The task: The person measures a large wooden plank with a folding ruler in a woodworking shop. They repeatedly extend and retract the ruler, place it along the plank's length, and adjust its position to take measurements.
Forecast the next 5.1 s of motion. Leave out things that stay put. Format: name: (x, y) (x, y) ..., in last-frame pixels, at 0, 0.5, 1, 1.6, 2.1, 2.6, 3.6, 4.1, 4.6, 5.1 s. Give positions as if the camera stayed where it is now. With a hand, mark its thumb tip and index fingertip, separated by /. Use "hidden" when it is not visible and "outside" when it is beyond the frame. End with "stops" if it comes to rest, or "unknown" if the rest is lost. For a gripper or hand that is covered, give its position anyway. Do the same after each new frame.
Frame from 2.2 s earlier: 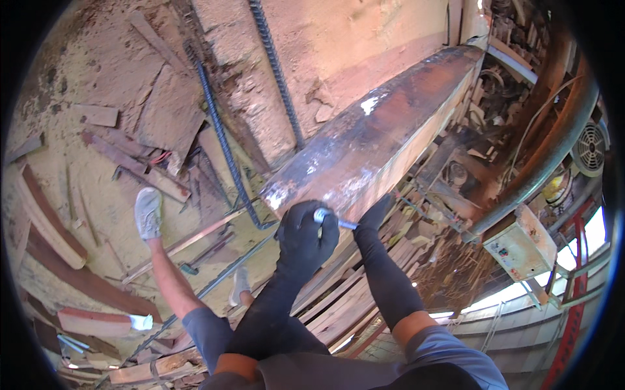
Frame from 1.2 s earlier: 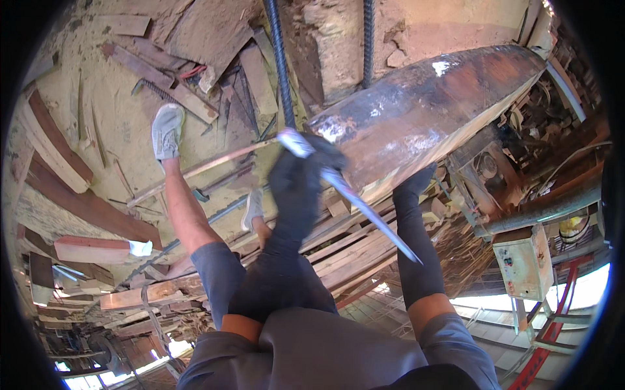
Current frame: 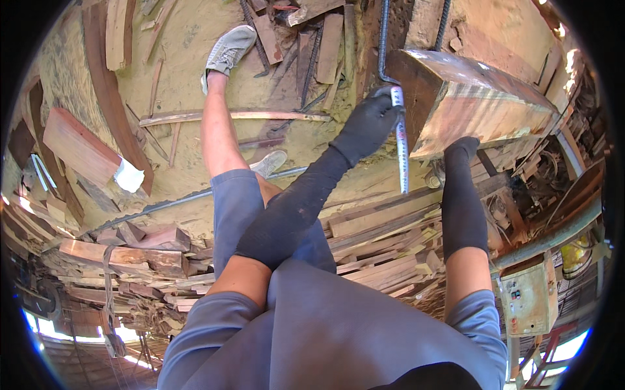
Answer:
short white ruler strip: (401, 139) (386, 97) (366, 117) (393, 147) (426, 117) (414, 115) (404, 104) (406, 105) (404, 96) (403, 93)
left hand: (396, 111)/(399, 106) (343, 69)/(351, 69) (323, 97)/(328, 91) (342, 173)/(351, 174) (402, 136)/(428, 123) (391, 116)/(423, 102) (390, 115)/(422, 106) (392, 114)/(419, 106) (396, 109)/(421, 100) (396, 94)/(421, 90)
right hand: (456, 146)/(463, 144) (448, 134)/(458, 136) (463, 128)/(448, 118) (371, 168)/(367, 161) (420, 139)/(420, 137) (411, 151)/(405, 140) (390, 132)/(390, 129) (392, 132)/(387, 128) (383, 120)/(381, 116) (385, 110)/(381, 106)

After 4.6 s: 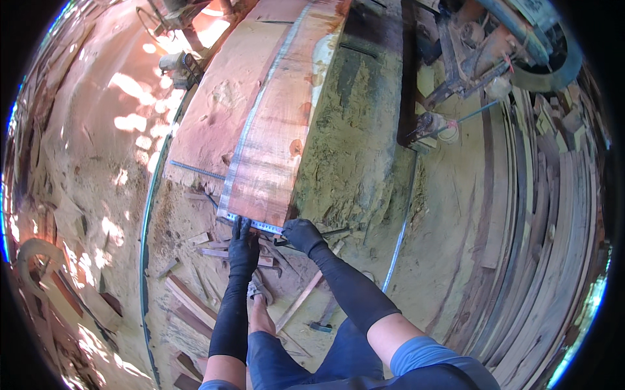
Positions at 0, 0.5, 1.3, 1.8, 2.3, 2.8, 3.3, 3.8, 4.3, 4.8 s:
short white ruler strip: (256, 224) (252, 225) (250, 135) (247, 133) (253, 115) (273, 105) (278, 103) (266, 111) (267, 108) (272, 108)
left hand: (255, 237)/(249, 220) (242, 237)/(242, 219) (245, 189)/(224, 183) unknown
right hand: (284, 234)/(287, 232) (275, 232)/(275, 232) (276, 154)/(278, 154) (271, 154)/(273, 154) (275, 127)/(278, 127) (288, 122)/(288, 120) stops

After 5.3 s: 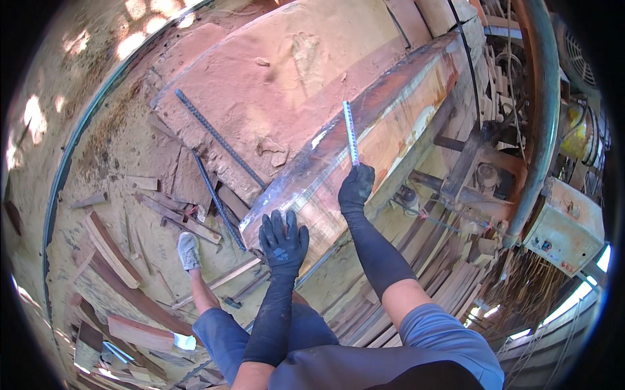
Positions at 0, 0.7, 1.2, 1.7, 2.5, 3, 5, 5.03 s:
short white ruler strip: (352, 135) (350, 112) (345, 271) (357, 288) (295, 327) (310, 328) (300, 183) (303, 176)
left hand: (302, 229)/(290, 213) (301, 221)/(284, 204) (253, 257)/(234, 243) (250, 370)/(247, 366) (296, 372)/(294, 367) (323, 356)/(325, 354) (208, 255)/(201, 246) (208, 247)/(200, 237)
right hand: (356, 167)/(357, 165) (348, 150)/(349, 150) (362, 284)/(360, 280) (371, 298)/(372, 295) (318, 320)/(320, 319) (333, 324)/(333, 322) (323, 224)/(328, 217) (318, 217)/(322, 209)

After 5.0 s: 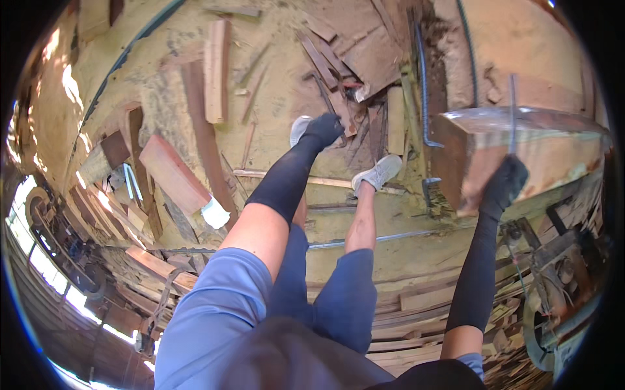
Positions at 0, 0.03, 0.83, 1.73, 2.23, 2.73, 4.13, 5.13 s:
short white ruler strip: (513, 115) (519, 111) (529, 149) (431, 184) (439, 183) (582, 209) (545, 129) (553, 145)
red retractable tape measure: (350, 85) (350, 85) (356, 102) (438, 232) (449, 257) (262, 245) (264, 270) (443, 189)
left hand: (338, 131)/(335, 119) (342, 124)/(338, 111) (354, 109)/(345, 95) (407, 204)/(406, 194) (409, 250)/(414, 221) (259, 238)/(260, 223) (254, 263)/(256, 245) (422, 183)/(415, 167)
right hand: (510, 168)/(514, 165) (509, 159)/(513, 155) (512, 159)/(519, 157) (422, 218)/(423, 207) (429, 230)/(425, 223) (569, 191)/(565, 187) (530, 135)/(520, 134) (525, 145)/(523, 140)

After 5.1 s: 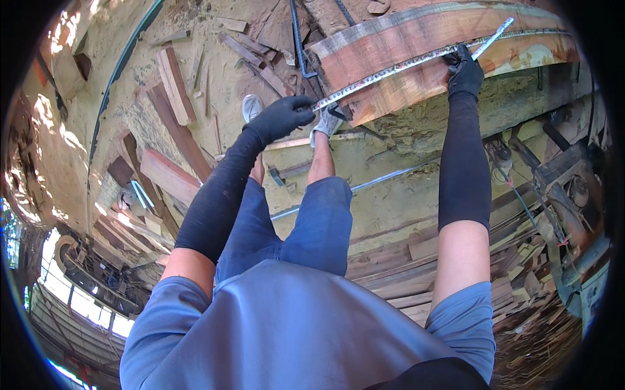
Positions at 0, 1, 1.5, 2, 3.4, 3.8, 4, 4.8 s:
short white ruler strip: (492, 40) (494, 39) (498, 41) (489, 29) (484, 27) (496, 50) (433, 30) (291, 74)
red retractable tape measure: (305, 110) (307, 109) (307, 109) (319, 102) (323, 101) (282, 136) (260, 139) (284, 84)
left hand: (312, 115)/(313, 105) (314, 113)/(317, 103) (314, 113)/(316, 104) (327, 106)/(328, 94) (324, 105)/(328, 92) (278, 142)/(283, 123) (260, 146)/(262, 121) (276, 74)/(272, 76)
right hand: (455, 50)/(454, 47) (459, 58)/(459, 44) (458, 60)/(460, 44) (459, 51)/(456, 47) (458, 48)/(454, 50) (467, 50)/(461, 44) (388, 60)/(381, 56) (297, 103)/(303, 110)

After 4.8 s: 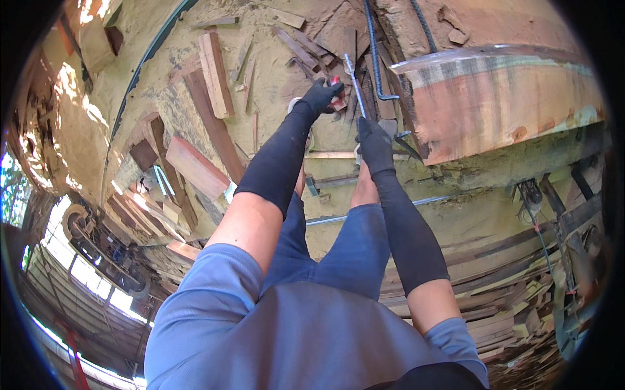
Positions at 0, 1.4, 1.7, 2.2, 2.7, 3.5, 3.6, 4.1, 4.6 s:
short white ruler strip: (355, 88) hidden (297, 241) (332, 286) (348, 306) (367, 319) (366, 318) (383, 313) (383, 312)
red retractable tape measure: (336, 93) (348, 138) stops
left hand: (337, 84)/(329, 84) (238, 184)/(239, 180) (305, 244)/(304, 241) (335, 283)/(334, 283) (350, 304)/(349, 303) (369, 317)/(367, 316) (368, 316)/(367, 315) (385, 311)/(384, 310) (382, 310)/(382, 309)
right hand: (359, 121)/(361, 128) (501, 300)/(494, 297) unknown

